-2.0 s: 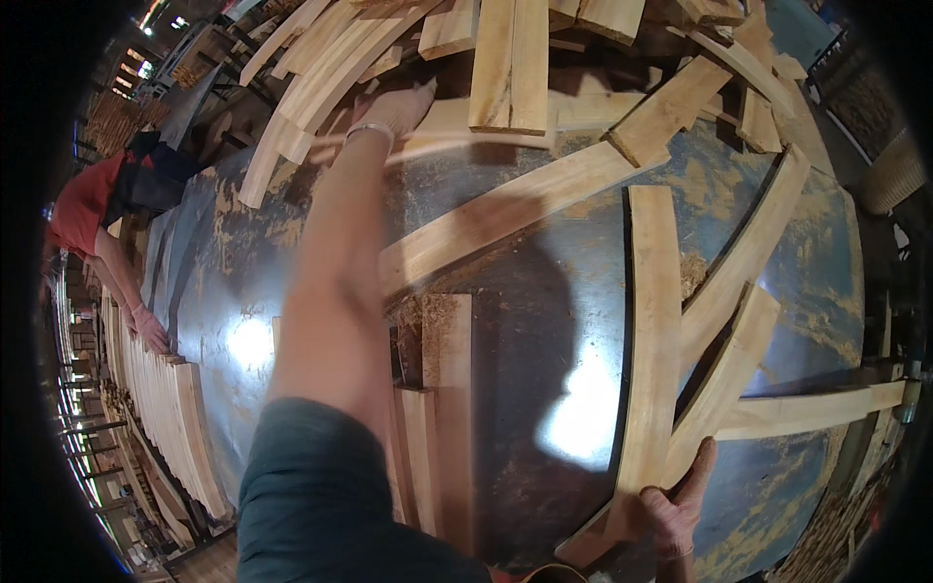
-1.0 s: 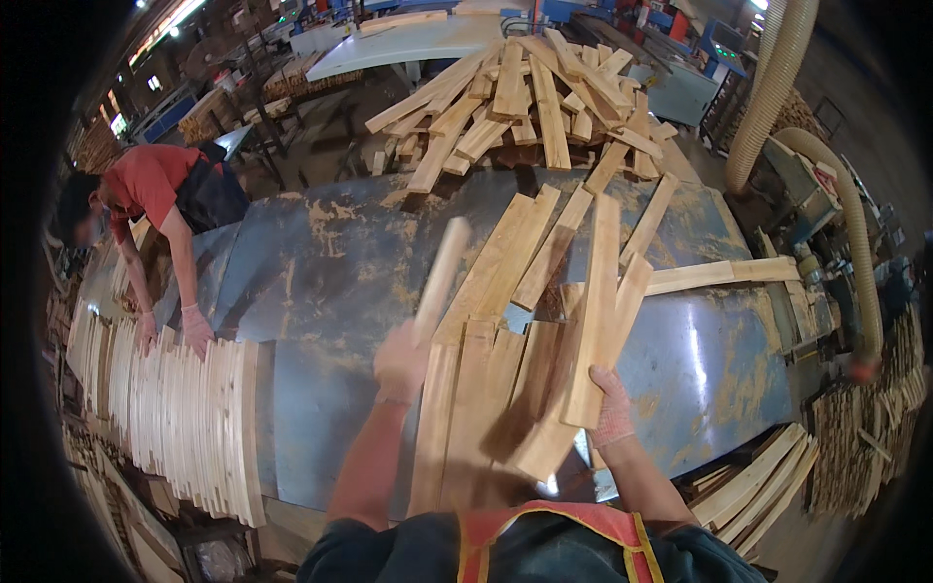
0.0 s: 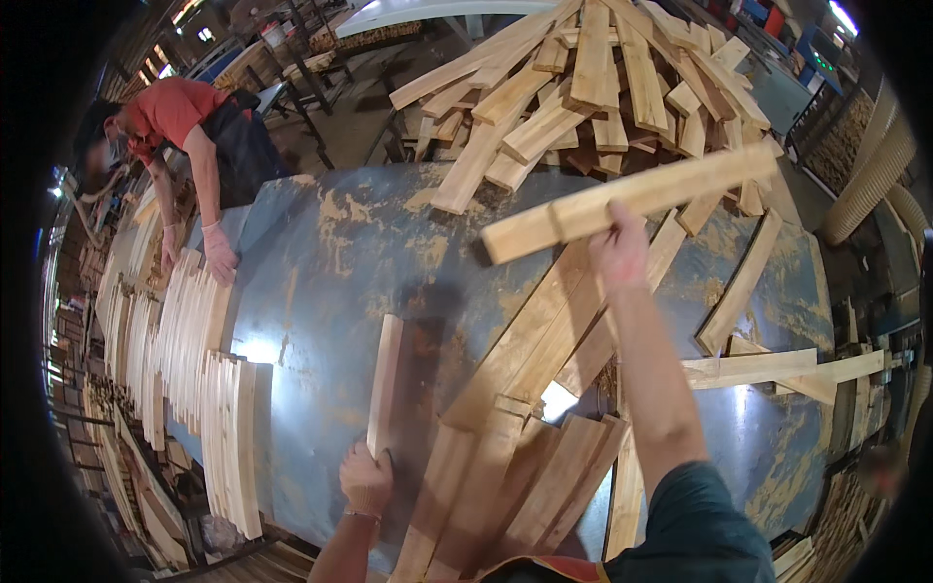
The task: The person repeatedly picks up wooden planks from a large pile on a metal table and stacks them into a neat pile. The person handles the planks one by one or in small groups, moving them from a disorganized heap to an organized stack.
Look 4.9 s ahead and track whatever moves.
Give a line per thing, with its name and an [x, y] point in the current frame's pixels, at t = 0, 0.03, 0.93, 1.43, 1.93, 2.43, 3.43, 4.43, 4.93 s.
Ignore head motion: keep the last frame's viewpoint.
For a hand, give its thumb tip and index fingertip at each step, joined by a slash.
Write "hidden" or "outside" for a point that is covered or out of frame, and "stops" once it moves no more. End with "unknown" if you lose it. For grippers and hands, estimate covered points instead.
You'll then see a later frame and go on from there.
long wooden planks: [630, 200] [614, 218] [561, 308] [353, 516] [353, 532] [353, 532] hidden hidden hidden
pale wooden plank: [385, 386] [384, 386] [384, 383] [339, 452] [278, 461] [247, 477] [247, 477] hidden hidden
pair of wide wooden planks: [525, 335] [525, 335] [525, 335] [525, 335] [525, 335] [525, 335] [525, 335] [525, 335] [354, 246]
bunch of wooden planks: hidden hidden hidden [435, 485] [435, 485] [435, 485] [435, 485] [385, 440] [408, 437]
pair of wooden planks: hidden hidden hidden [530, 531] [511, 504] [544, 423] [639, 413] stops
left hand: [384, 455]/[365, 445] [383, 455]/[365, 445] [391, 445]/[381, 436] [367, 470]/[352, 444] [303, 499]/[276, 466] [398, 521]/[372, 488] [294, 504]/[273, 477] [305, 401]/[291, 363] [339, 315]/[327, 267]
right hand: [616, 196]/[619, 187] [597, 213]/[598, 204] [560, 309]/[554, 302] [370, 519]/[389, 509] [432, 513]/[444, 478] [499, 475]/[507, 442] [290, 484]/[302, 468] [412, 525]/[439, 498] [419, 523]/[450, 502]

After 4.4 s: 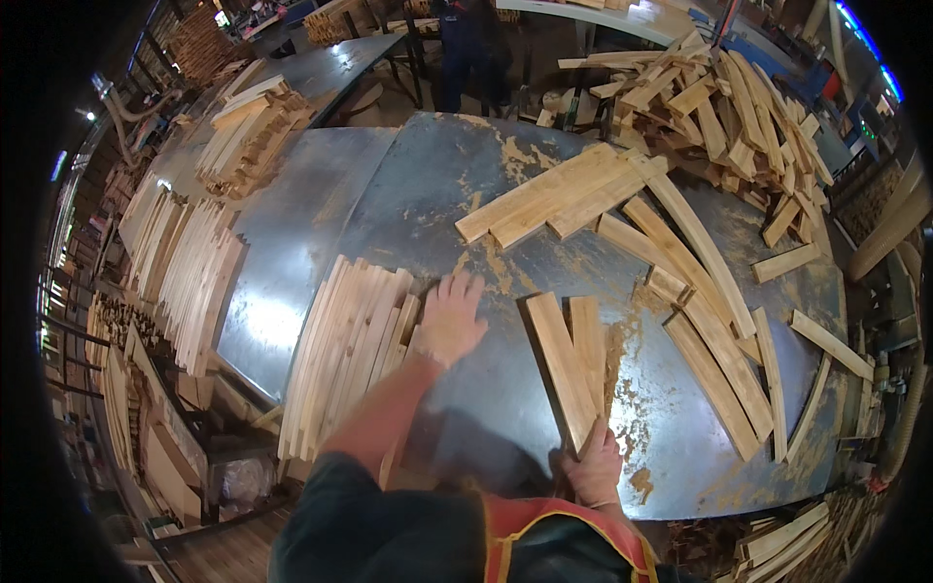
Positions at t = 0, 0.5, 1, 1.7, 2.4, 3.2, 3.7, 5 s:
pair of wide wooden planks: [547, 192] [558, 195] [560, 200] [523, 348] [433, 367] [409, 403] [409, 403] hidden
bunch of wooden planks: [569, 364] [580, 365] [656, 344] [632, 345] [453, 376] [438, 415] [438, 415] hidden
pair of wooden planks: [722, 372] [722, 372] [722, 372] [722, 372] [722, 372] [707, 377] [689, 393] [587, 368]
left hand: [488, 321]/[481, 281] [524, 247]/[505, 203] [517, 247]/[515, 210] [513, 450]/[513, 414] [443, 469]/[420, 435] [596, 487]/[603, 450] [583, 491]/[582, 450] [439, 453]/[425, 428]
right hand: [574, 453]/[607, 421] [571, 454]/[611, 427] [645, 432]/[676, 406] [628, 407]/[634, 366] [448, 453]/[447, 432] [728, 402]/[743, 364] [696, 445]/[713, 399] [635, 384]/[634, 377]

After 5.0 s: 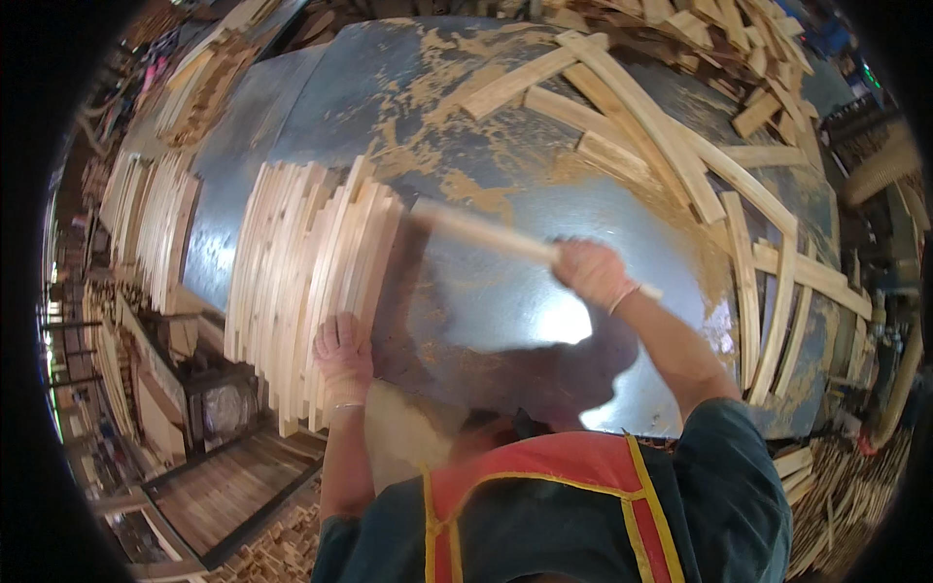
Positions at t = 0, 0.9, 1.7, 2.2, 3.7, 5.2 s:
pair of wooden planks: [510, 243] [371, 286] hidden hidden hidden hidden
pair of narrow wooden planks: [761, 299] [761, 299] [765, 309] [745, 358] [385, 272] [392, 264]
long wooden plank: [736, 175] [736, 175] [736, 175] [736, 175] [706, 125] [421, 284]
left hand: [362, 341]/[343, 312] [371, 355]/[356, 320] [528, 394]/[534, 358] [511, 397]/[518, 362] [380, 353]/[346, 322] [413, 327]/[407, 289]
right hand: [567, 262]/[568, 255] [452, 321]/[451, 308] [741, 342]/[763, 335] [712, 428]/[747, 405] [718, 217]/[726, 205] [595, 204]/[595, 188]

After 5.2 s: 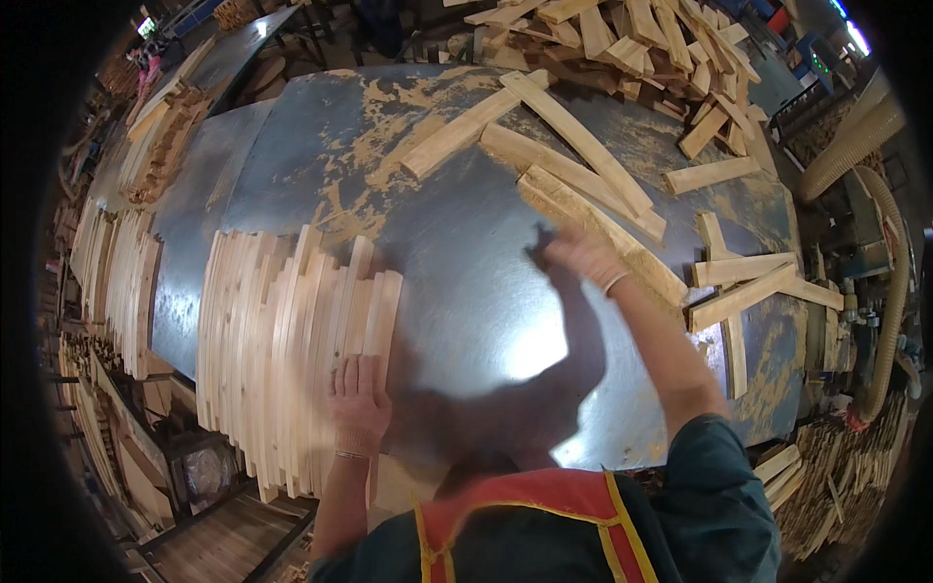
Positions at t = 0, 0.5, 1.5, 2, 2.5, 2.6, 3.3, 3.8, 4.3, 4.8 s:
pair of long wooden planks: [579, 146] [578, 146] [397, 331] [398, 340] [398, 340] [398, 340] hidden hidden hidden hidden
bunch of flat wooden planks: [744, 284] [744, 284] [744, 284] [668, 305] [659, 257] [663, 259] [541, 322] [434, 340] stops
sawdust-covered wooden plank: [601, 233] [601, 233] [601, 233] [601, 233] [601, 233] [601, 233] [601, 233] [577, 232] [539, 308] [569, 289]
left hand: [376, 389]/[367, 353] [376, 384]/[367, 358] [395, 376]/[387, 339] [386, 385]/[381, 350] [389, 386]/[384, 352] [391, 386]/[386, 353] [411, 379]/[391, 338] [431, 393]/[403, 353] [423, 397]/[402, 360] [421, 396]/[401, 360]
right hand: [548, 254]/[549, 237] [636, 208]/[644, 180] [455, 411]/[449, 390] [674, 313]/[692, 303] [672, 254]/[694, 276] [671, 255]/[677, 273] [502, 405]/[527, 377] [565, 305]/[580, 289] [575, 362]/[576, 335] [558, 334]/[563, 306]

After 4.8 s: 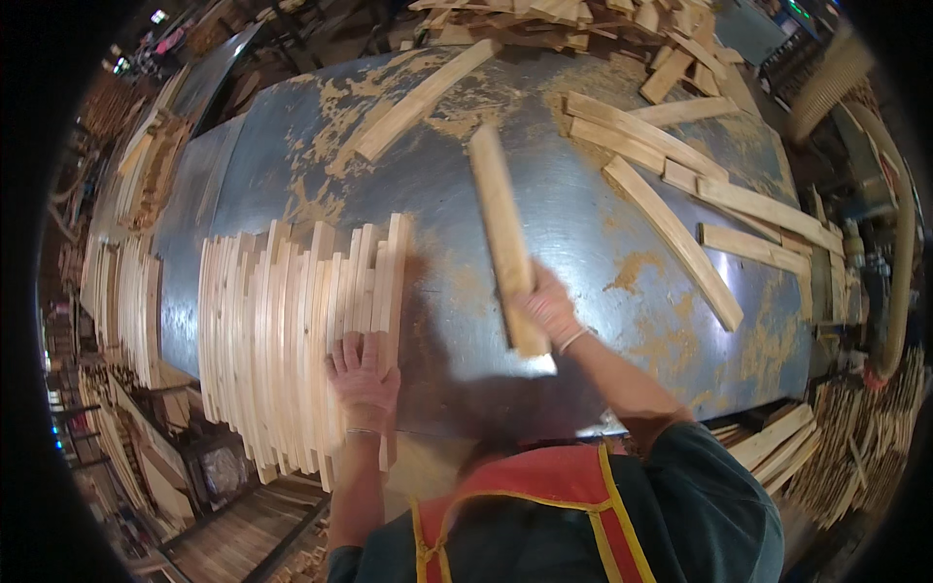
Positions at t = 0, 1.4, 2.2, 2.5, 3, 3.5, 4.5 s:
sawdust-covered wooden plank: [507, 240] [426, 324] hidden hidden hidden hidden hidden
smooth wooden plank: [676, 240] [609, 269] [392, 359] hidden hidden hidden hidden
knotty wooden plank: [765, 211] [724, 204] [401, 336] [408, 330] hidden hidden hidden
light wooden plank: [755, 248] [755, 248] [755, 248] [755, 248] [714, 289] [630, 316] [404, 340]
tan wooden plank: hidden hidden hidden [809, 241] [809, 241] [746, 255] [558, 350]
left hand: [392, 367]/[367, 334] [609, 359]/[606, 321] [435, 416]/[408, 386] [421, 412]/[394, 381] [566, 366]/[569, 317] [545, 389]/[531, 349] [431, 423]/[416, 386]
right hand: [511, 289]/[516, 261] [720, 227]/[722, 198] [433, 366]/[425, 356] [600, 301]/[603, 282] [679, 298]/[677, 274] [724, 266]/[724, 242] [530, 389]/[524, 349]

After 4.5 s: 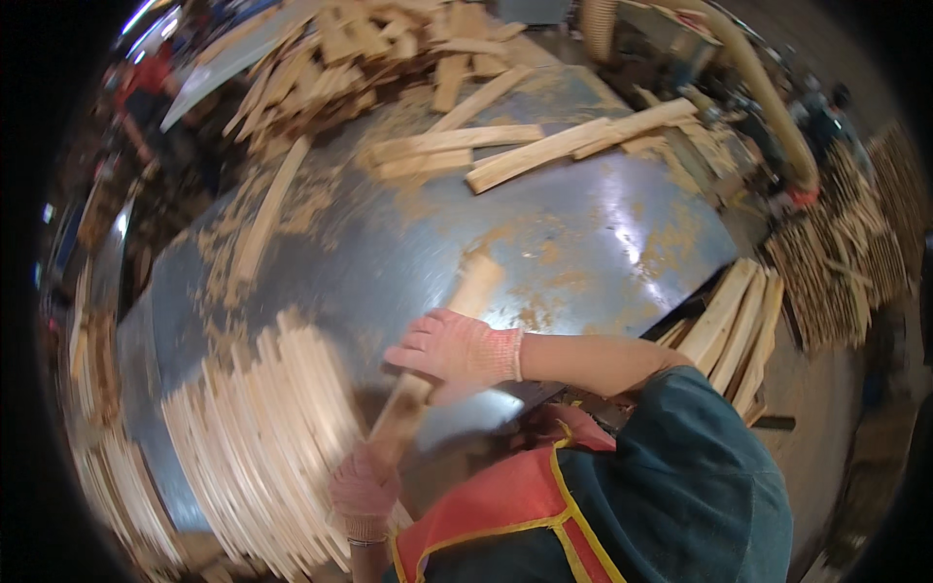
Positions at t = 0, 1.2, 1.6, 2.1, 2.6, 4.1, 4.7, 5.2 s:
tan wooden plank: [437, 350] [332, 394] hidden hidden hidden hidden hidden hidden
two light wooden planks: [536, 154] [484, 166] [554, 150] [480, 263] [378, 299] [357, 390] hidden hidden
two long wooden planks: [455, 140] [455, 140] [455, 140] [455, 140] [455, 140] [505, 193] [418, 285] [375, 378]
short wooden plank: [426, 163] [426, 163] [426, 163] [426, 163] [426, 163] [426, 163] [426, 163] [466, 236]
left hand: [389, 468]/[354, 440] [428, 398]/[405, 371] [427, 402]/[405, 375] [423, 386]/[394, 363] [387, 409]/[338, 388] [374, 427]/[343, 402] [393, 412]/[355, 391] [412, 432]/[373, 409]
right hand: [425, 390]/[405, 362] [473, 195]/[465, 181] [558, 170]/[540, 138] [464, 269]/[469, 244] [355, 294]/[375, 275] [501, 233]/[463, 218] [393, 291]/[395, 255] [427, 277]/[430, 257]

